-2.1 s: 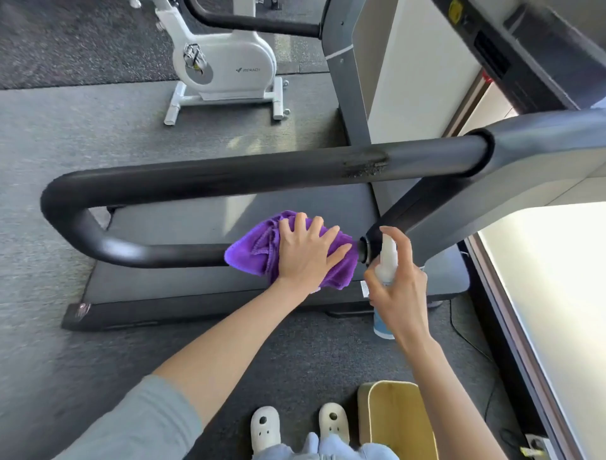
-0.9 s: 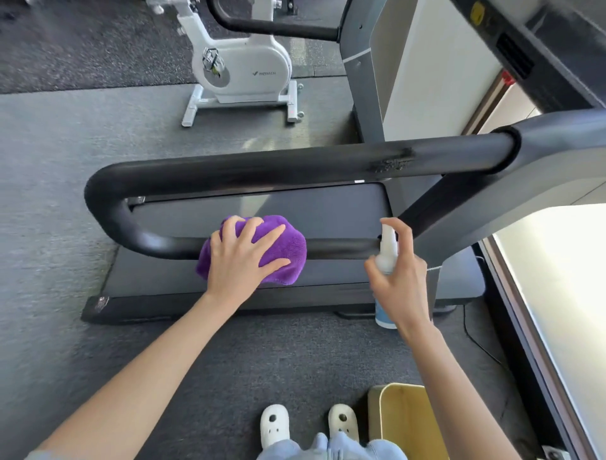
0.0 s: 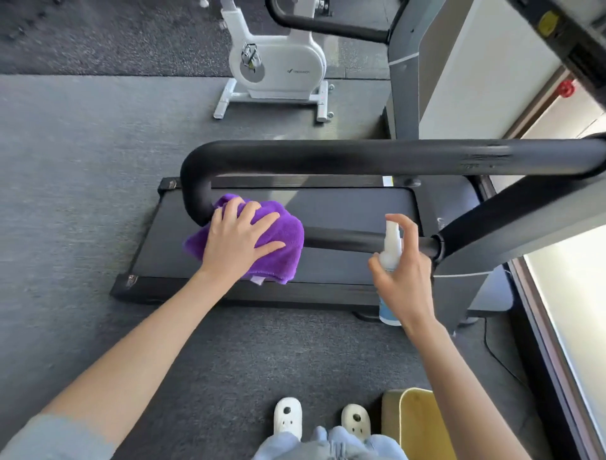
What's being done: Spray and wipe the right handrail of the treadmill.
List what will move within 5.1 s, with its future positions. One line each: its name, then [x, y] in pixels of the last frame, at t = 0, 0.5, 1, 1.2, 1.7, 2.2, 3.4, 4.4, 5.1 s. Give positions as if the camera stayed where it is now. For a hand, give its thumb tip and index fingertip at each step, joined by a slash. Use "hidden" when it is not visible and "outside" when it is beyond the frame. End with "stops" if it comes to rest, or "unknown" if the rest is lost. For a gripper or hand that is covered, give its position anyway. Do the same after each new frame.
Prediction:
purple towel: [254, 240] [318, 238] [271, 239] [319, 240] [351, 243] [251, 229] [249, 171] [462, 166] [508, 168]
small spray bottle: [391, 268] [396, 271] [408, 278] [434, 287] [467, 289] [395, 274] [377, 263] [511, 288] [579, 296]
left hand: [281, 238]/[266, 215] [366, 254]/[348, 222] [315, 248]/[294, 219] [374, 253]/[349, 223] [391, 260]/[375, 227] [266, 242]/[249, 216] [301, 163]/[262, 123] [548, 173]/[488, 133] [604, 183]/[545, 139]
right hand: [378, 257]/[385, 220] [383, 256]/[394, 221] [395, 263]/[406, 226] [421, 272]/[433, 237] [451, 275]/[468, 237] [379, 262]/[388, 224] [360, 249]/[369, 210] [487, 272]/[515, 231] [550, 271]/[603, 235]

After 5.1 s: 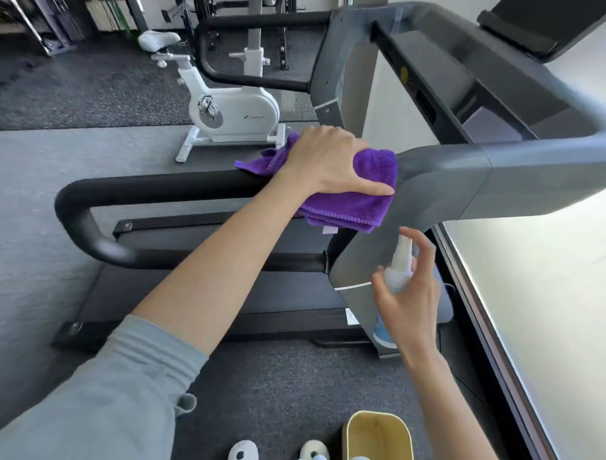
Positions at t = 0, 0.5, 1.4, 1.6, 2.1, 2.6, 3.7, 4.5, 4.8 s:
purple towel: [336, 187] [280, 190] [155, 191] [209, 192] [333, 185] [148, 190] [119, 245] [240, 258] [302, 261]
small spray bottle: [395, 287] [387, 274] [320, 262] [327, 269] [377, 292] [260, 266] [230, 298] [320, 290] [356, 292]
left hand: [392, 193]/[365, 163] [338, 190]/[319, 164] [205, 213]/[197, 167] [254, 206]/[250, 165] [361, 196]/[352, 153] [182, 206]/[172, 158] [121, 230]/[81, 240] [237, 242]/[228, 264] [301, 244]/[284, 270]
right hand: [380, 269]/[398, 234] [375, 258]/[390, 221] [310, 246]/[324, 210] [318, 252]/[332, 216] [365, 270]/[388, 234] [253, 249]/[256, 209] [226, 285]/[224, 249] [311, 278]/[316, 243] [344, 280]/[353, 246]

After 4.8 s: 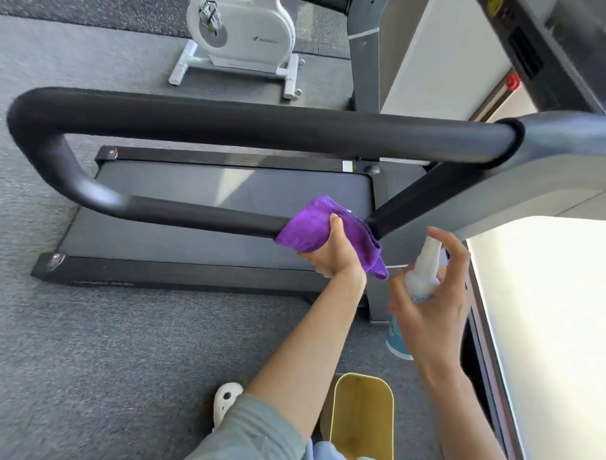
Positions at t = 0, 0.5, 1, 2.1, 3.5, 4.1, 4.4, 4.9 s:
purple towel: [329, 232] [289, 231] [154, 209] [118, 121] [313, 143] [358, 144] [509, 127] [482, 159]
small spray bottle: [417, 292] [368, 275] [257, 268] [265, 245] [475, 262] [499, 280] outside outside
left hand: [334, 213]/[305, 238] [285, 207]/[261, 220] [143, 184]/[117, 197] [190, 159]/[166, 85] [411, 139]/[352, 126] [443, 136]/[390, 114] outside/[563, 45] [576, 178]/[571, 92]
right hand: [397, 272]/[427, 236] [351, 256]/[374, 217] [248, 250]/[247, 207] [252, 218]/[265, 165] [452, 231]/[519, 188] [478, 245]/[561, 204] [568, 259]/outside outside

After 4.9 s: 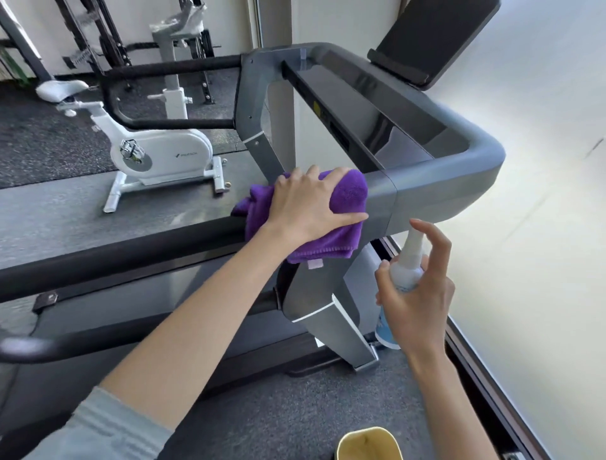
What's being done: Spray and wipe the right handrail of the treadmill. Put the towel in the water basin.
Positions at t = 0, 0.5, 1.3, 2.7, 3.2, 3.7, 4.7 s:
purple towel: [312, 218] [300, 220] [274, 225] [23, 266] [220, 197] [331, 162] [329, 152]
small spray bottle: [401, 284] [406, 283] [361, 273] [190, 304] [349, 185] [431, 100] [414, 115]
left hand: [363, 214]/[343, 165] [341, 187]/[321, 178] [312, 191]/[284, 199] [57, 237]/[57, 210] [262, 159]/[243, 154] [376, 123]/[346, 128] [371, 119]/[343, 109]
right hand: [385, 263]/[408, 225] [390, 262]/[415, 224] [344, 256]/[361, 214] [175, 284]/[162, 237] [326, 163]/[352, 109] [422, 88]/[450, 45] [324, 157]/[358, 113]

